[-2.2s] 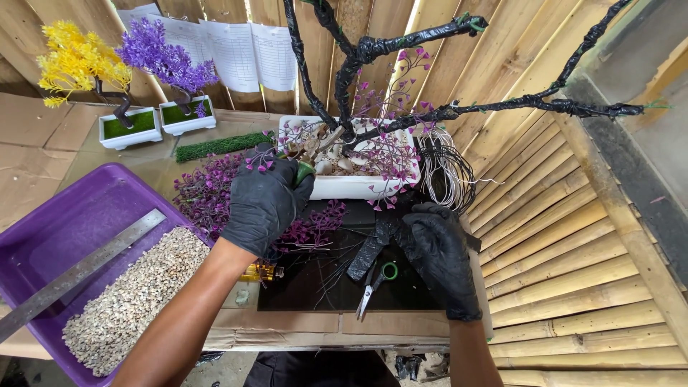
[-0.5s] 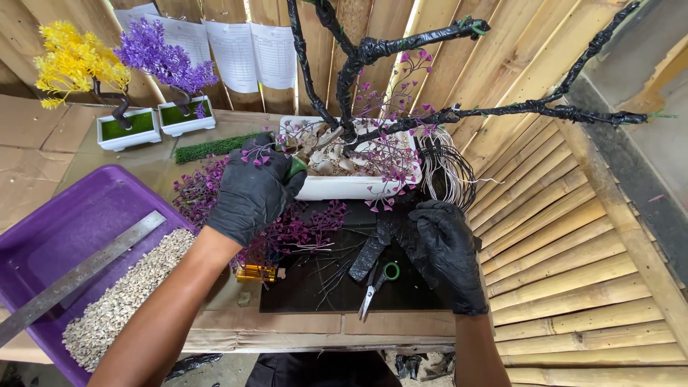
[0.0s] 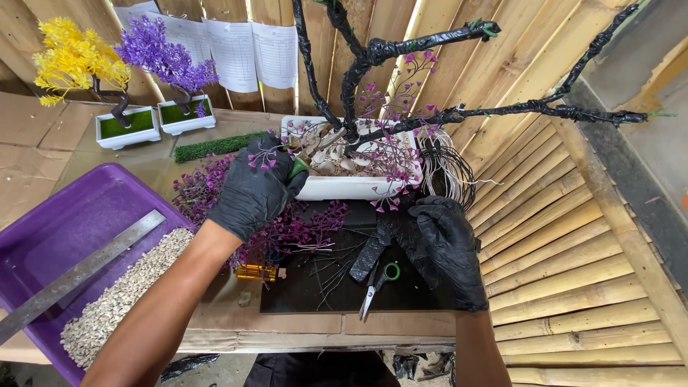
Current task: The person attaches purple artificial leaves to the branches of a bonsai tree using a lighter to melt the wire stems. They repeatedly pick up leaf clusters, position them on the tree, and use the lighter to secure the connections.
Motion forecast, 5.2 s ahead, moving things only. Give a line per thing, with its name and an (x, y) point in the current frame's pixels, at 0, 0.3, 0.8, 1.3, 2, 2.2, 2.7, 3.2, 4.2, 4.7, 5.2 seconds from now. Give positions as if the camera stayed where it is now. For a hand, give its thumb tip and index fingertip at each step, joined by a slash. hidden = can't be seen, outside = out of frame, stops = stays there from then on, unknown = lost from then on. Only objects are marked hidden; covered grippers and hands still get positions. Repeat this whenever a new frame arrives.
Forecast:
green and yellow handled pliers: (304, 157) (302, 156) (300, 157) (281, 174) (365, 269) (374, 273) (403, 246) (395, 233) stops
left hand: (301, 171)/(288, 167) (301, 173)/(289, 161) (300, 173)/(288, 160) (270, 192)/(258, 182) (371, 287)/(363, 281) (386, 292)/(373, 269) (331, 159)/(307, 138) (341, 138)/(336, 134) (336, 139)/(328, 127) stops
right hand: (421, 214)/(413, 210) (423, 217)/(414, 212) (423, 221)/(417, 216) (431, 225)/(425, 220) (370, 272)/(366, 259) (389, 267)/(381, 258) (413, 239)/(405, 231) (403, 224)/(401, 217) (397, 226)/(394, 220) stops

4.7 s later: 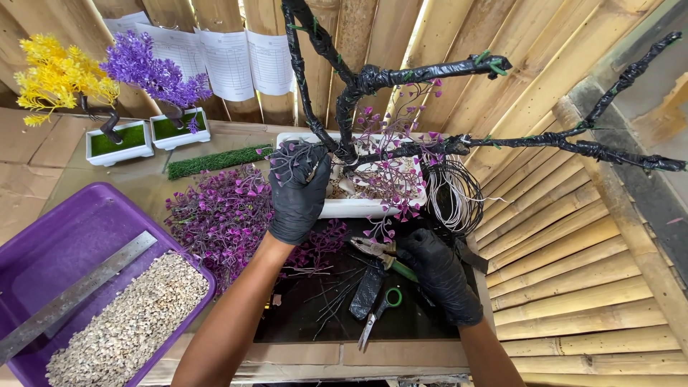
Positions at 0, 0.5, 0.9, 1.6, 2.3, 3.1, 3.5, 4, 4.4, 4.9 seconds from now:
green and yellow handled pliers: (392, 260) (393, 261) (392, 259) (392, 260) (392, 257) (407, 260) stops
purple leaf sprig: hidden hidden hidden hidden hidden hidden hidden hidden (189, 238) (186, 224)
left hand: (325, 163)/(320, 147) (327, 163)/(325, 148) (324, 166)/(318, 154) (315, 191)/(313, 178) (311, 197)/(305, 179) (289, 328)/(275, 269) (291, 350)/(284, 298) (200, 306)/(171, 259) (201, 293)/(184, 264) (195, 291)/(183, 272)
right hand: (397, 250)/(395, 245) (395, 250)/(393, 246) (397, 251)/(395, 245) (396, 252)/(397, 245) (400, 252)/(402, 245) (329, 275)/(332, 263) (293, 254)/(257, 237) (248, 251)/(225, 248) (194, 243)/(190, 244) (207, 221)/(201, 212)

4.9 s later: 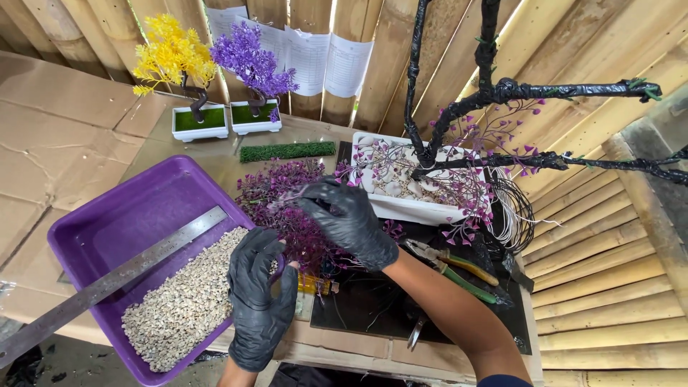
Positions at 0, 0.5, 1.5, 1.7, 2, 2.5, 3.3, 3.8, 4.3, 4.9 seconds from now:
purple leaf sprig: (284, 201) (327, 209) (350, 238) (354, 240) (355, 243) (363, 247) (380, 269) (362, 269) hidden hidden
short white tie wire: hidden hidden hidden hidden hidden (364, 271) (376, 244) (382, 239) (398, 191) (402, 166)
left hand: (287, 264)/(281, 244) (331, 242)/(305, 214) (284, 230)/(274, 252) (301, 246)/(294, 247) (371, 263)/(362, 253) (351, 279)/(346, 267) (361, 232)/(365, 220) (394, 227)/(395, 234) (395, 185)/(390, 195) (384, 164)/(376, 154)
right hand: (300, 202)/(300, 192) (349, 214)/(353, 202) (372, 231)/(373, 232) (373, 239)/(374, 240) (371, 241)/(369, 240) (379, 234)/(382, 232) (380, 244)/(384, 240) (367, 250)/(370, 234) (405, 286)/(400, 278) (576, 218)/(557, 235)

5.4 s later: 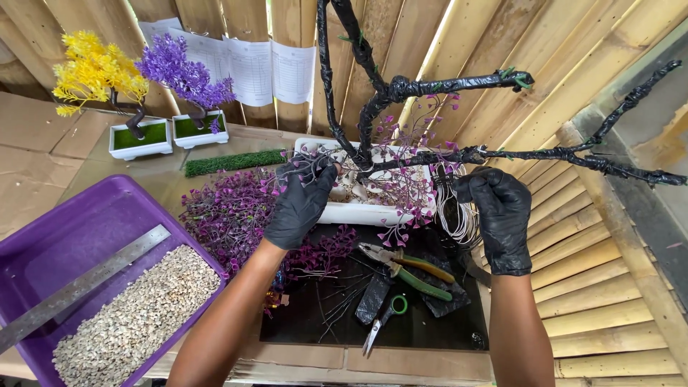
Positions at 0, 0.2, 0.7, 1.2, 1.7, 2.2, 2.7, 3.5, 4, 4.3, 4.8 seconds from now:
short white tie wire: (346, 169) (348, 168) (347, 167) (348, 168) (360, 169) (361, 170) stops
left hand: (297, 168)/(311, 161) (290, 171)/(314, 164) (293, 174)/(322, 165) (341, 172)/(329, 167) (341, 164)/(335, 158) (342, 158)/(337, 162) (344, 153)/(335, 153) (344, 156)/(332, 155) (308, 169)/(326, 159) (279, 194)/(294, 190) (259, 266)/(261, 252)
right hand: (471, 175)/(465, 188) (463, 172)/(461, 181) (439, 171)/(448, 173) (413, 168)/(409, 157) (401, 179)/(400, 157) (390, 186)/(398, 160) (388, 183)/(397, 160) (385, 185)/(393, 163) (388, 177)/(387, 158) (386, 167)/(404, 161) (427, 158)/(422, 149)

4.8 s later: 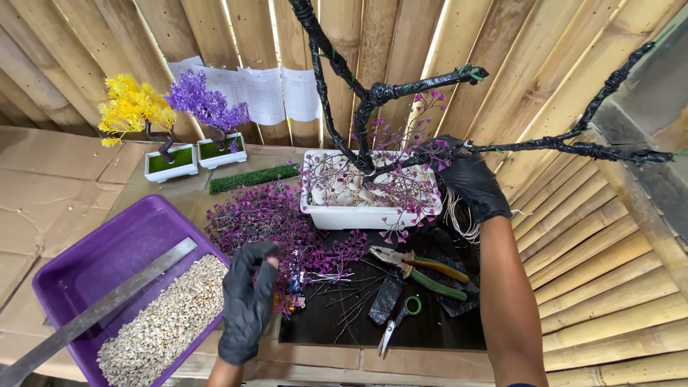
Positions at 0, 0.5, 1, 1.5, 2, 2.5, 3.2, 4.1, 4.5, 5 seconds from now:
purple tray of pebbles: (136, 290) (136, 290) (136, 290) (136, 290) (136, 290) (136, 290) (136, 290) (120, 275) (115, 269) (118, 268)
left hand: (273, 261)/(275, 249) (302, 291)/(291, 265) (292, 294)/(288, 282) (299, 294)/(293, 288) (263, 290)/(259, 277) (280, 270)/(274, 267) (252, 317)/(238, 306) (124, 321)/(127, 359) (116, 318)/(112, 354) (270, 308)/(261, 298)
right hand: (428, 157)/(422, 149) (456, 162)/(446, 148) (445, 208)/(434, 188) (348, 300)/(335, 281) (349, 249)/(342, 253) (347, 265)/(349, 241) (345, 261)/(340, 230) (339, 265)/(335, 243) stops

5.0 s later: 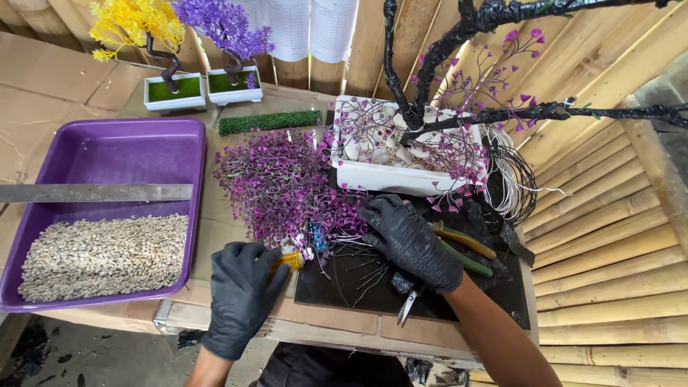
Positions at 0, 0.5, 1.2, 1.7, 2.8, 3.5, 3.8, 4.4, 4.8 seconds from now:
yellow lighter: (290, 260) (303, 267) stops
purple leaf sprig: hidden hidden (313, 202) (294, 204) (325, 200) (319, 194) (328, 238) (305, 229) (303, 249)
left hand: (286, 267)/(276, 256) (293, 231)/(280, 226) (301, 198)/(298, 208) (251, 175)/(244, 192) (312, 175)/(302, 189) (283, 172)/(279, 179) (314, 208)/(316, 200) (285, 206)/(287, 201) (286, 219)/(294, 214)
right hand: (363, 233)/(360, 208) (362, 233)/(359, 209) (350, 249)/(341, 229) (354, 245)/(350, 223) (381, 216)/(377, 186) (378, 221)/(370, 201) (380, 239)/(372, 217) (323, 246)/(314, 225) (308, 222)/(305, 211)

